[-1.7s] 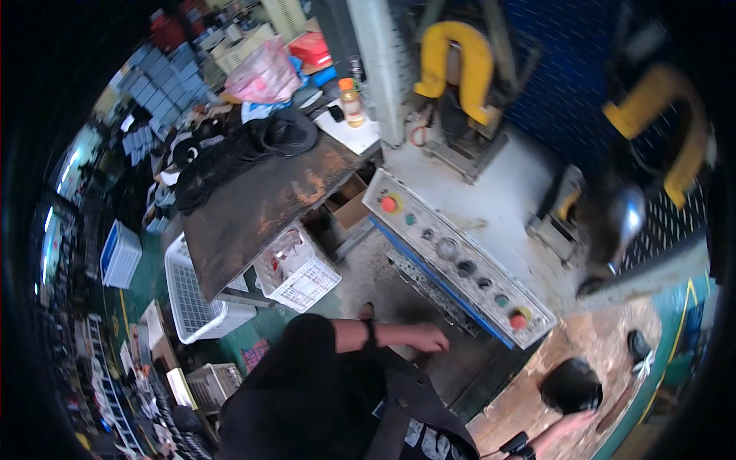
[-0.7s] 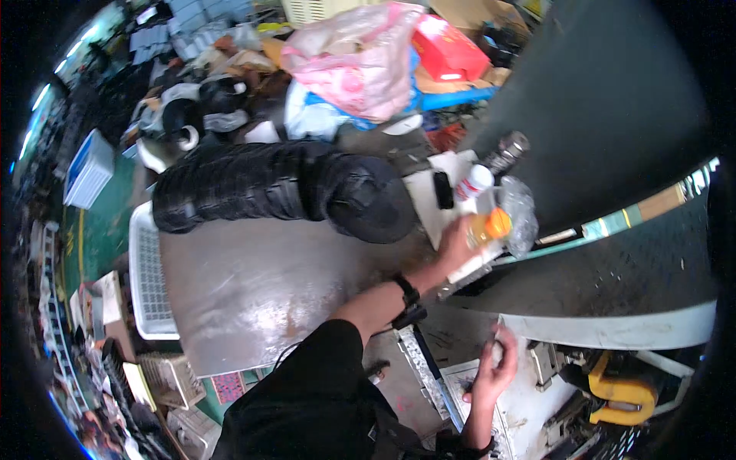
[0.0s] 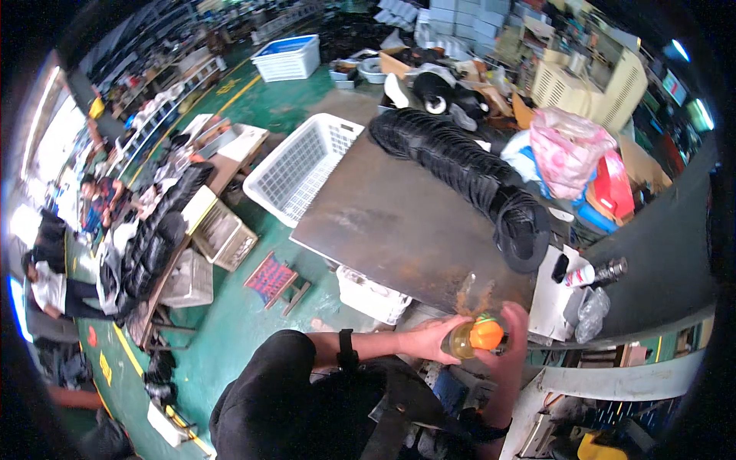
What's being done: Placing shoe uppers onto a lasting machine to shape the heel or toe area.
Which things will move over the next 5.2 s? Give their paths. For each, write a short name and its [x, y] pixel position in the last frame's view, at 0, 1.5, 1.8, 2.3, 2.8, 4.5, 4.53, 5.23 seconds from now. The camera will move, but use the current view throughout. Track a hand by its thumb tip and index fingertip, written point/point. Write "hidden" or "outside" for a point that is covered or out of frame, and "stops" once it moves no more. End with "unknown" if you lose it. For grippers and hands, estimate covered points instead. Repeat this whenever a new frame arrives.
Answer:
clear bottle of yellow drink: [462, 340] [371, 304] [316, 325] [152, 376] [75, 340] [51, 303] [51, 303] [47, 292]
orange bottle cap with green loop: [486, 333] [348, 295] [422, 290] [428, 316] hidden hidden hidden hidden
left hand: [457, 363]/[472, 320] [389, 328]/[391, 276] [357, 347]/[364, 278] [282, 365]/[270, 309] [200, 343]/[176, 306] [164, 286]/[105, 262] [164, 284]/[104, 262] unknown
right hand: [482, 341]/[505, 313] [411, 290]/[424, 225] [456, 285]/[461, 250] [444, 307]/[446, 291] [443, 309]/[444, 295] [440, 317]/[439, 301] [440, 317]/[439, 301] [447, 314]/[446, 299]

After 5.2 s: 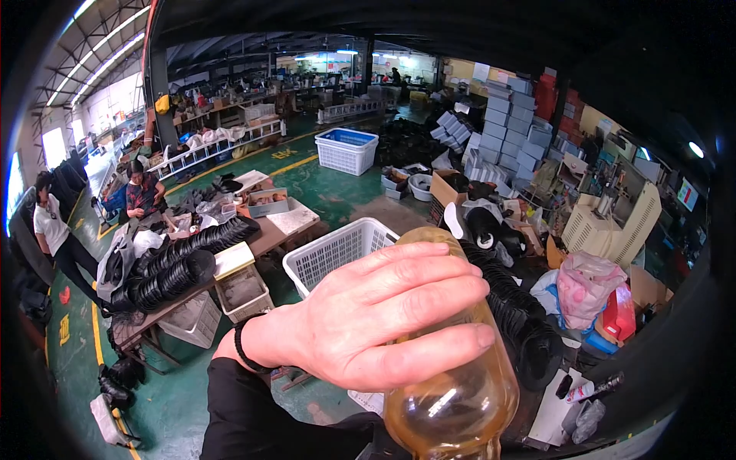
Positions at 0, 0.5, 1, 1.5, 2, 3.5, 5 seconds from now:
clear bottle of yellow drink: [450, 355] [449, 350] [450, 341] [452, 329] hidden hidden [470, 249]
right hand: [473, 415]/[472, 403] [471, 411]/[472, 400] [467, 414]/[472, 400] [476, 412]/[479, 398] [483, 409]/[484, 396] [492, 413]/[488, 402] [516, 402]/[516, 391]

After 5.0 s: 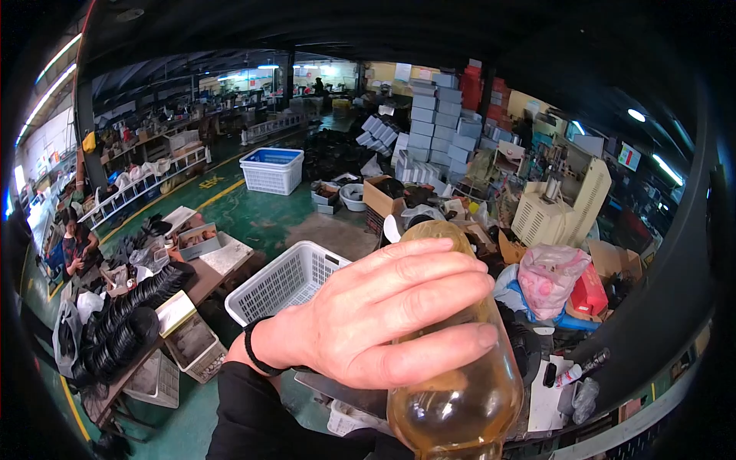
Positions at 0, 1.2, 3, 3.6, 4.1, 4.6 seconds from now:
clear bottle of yellow drink: [453, 356] [507, 457] [558, 395] stops
orange bottle cap with green loop: hidden [571, 442] [579, 388] stops
left hand: [457, 347]/[484, 319] outside/[511, 445] [546, 415]/[552, 395] [551, 400]/[555, 378] [509, 429]/[511, 431] outside
right hand: [507, 411]/[503, 401] [545, 451]/[537, 442] outside/[536, 458] unknown

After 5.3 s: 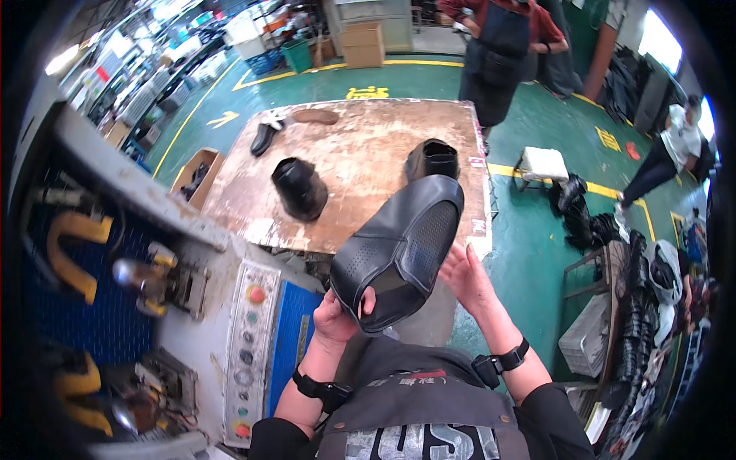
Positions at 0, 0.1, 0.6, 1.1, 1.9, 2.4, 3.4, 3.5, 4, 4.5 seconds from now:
black leather shoe upper: [399, 251] [415, 241] [423, 175] [435, 140] [431, 166] stops
left hand: [333, 299]/[356, 300] [342, 275]/[360, 282] [365, 207]/[367, 193] [413, 183]/[420, 170] [423, 195]/[424, 181] [357, 383]/[352, 378] outside outside outside outside
right hand: [461, 250]/[445, 237] [473, 236]/[451, 228] [451, 156]/[441, 150] [457, 117]/[449, 118] [447, 168]/[450, 160] [451, 167]/[461, 156] [316, 372]/[316, 370] [324, 368]/[324, 366] [326, 377]/[327, 373] [319, 388]/[319, 386]

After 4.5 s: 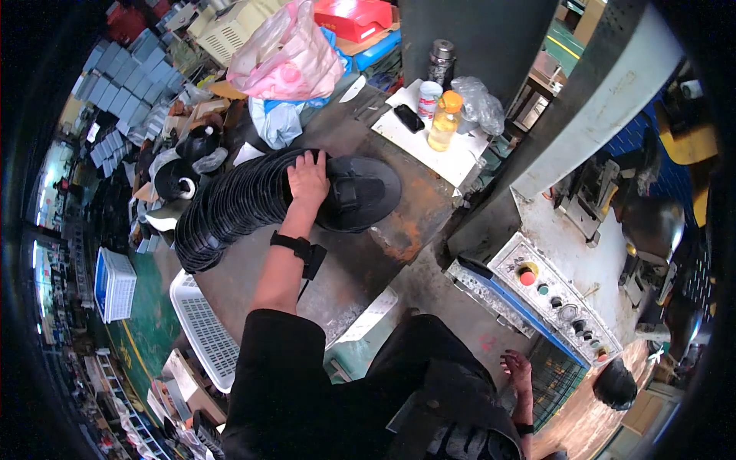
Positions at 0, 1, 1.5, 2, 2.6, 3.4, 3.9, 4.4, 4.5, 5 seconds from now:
black leather shoe upper: [359, 193] [526, 366] [516, 417] [530, 421] [553, 404] [533, 432] [533, 430] [544, 420] [547, 418] [558, 399]
left hand: [321, 178]/[317, 159] [515, 346]/[523, 336] [546, 414]/[546, 408] [543, 411]/[540, 406] [564, 400]/[562, 397] [546, 435]/[545, 433] [549, 428]/[548, 426] [558, 422]/[557, 420] [563, 419]/[561, 417] [576, 391]/[573, 394]
right hand: [509, 358]/[507, 352] [501, 389]/[517, 370] [525, 418]/[529, 413] [547, 425]/[545, 418] [566, 411]/[564, 406] [540, 447]/[538, 441] [544, 443]/[541, 437] [553, 434]/[551, 428] [556, 429]/[554, 425] [574, 411]/[569, 405]

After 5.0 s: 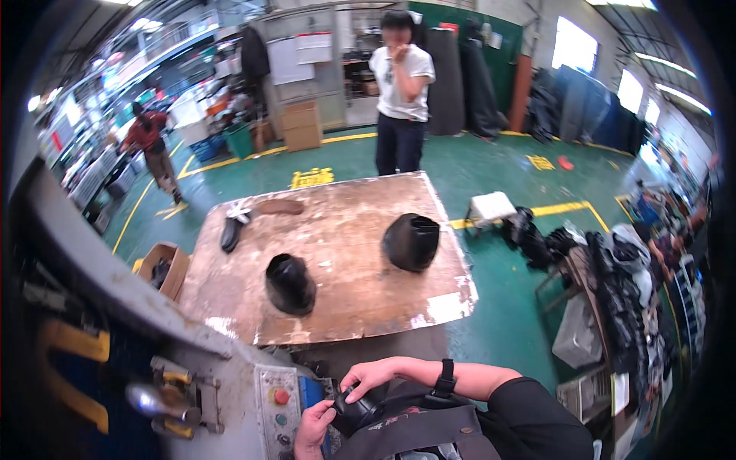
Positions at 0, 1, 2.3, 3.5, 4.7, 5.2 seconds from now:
black leather shoe upper: [355, 412] [191, 412] [198, 372] [172, 346] hidden hidden
left hand: [334, 410]/[337, 405] [130, 407]/[126, 401] [167, 420]/[147, 390] outside unknown
right hand: [350, 405]/[350, 402] [140, 370]/[145, 372] [217, 376]/[222, 387] [182, 341]/[186, 351] unknown

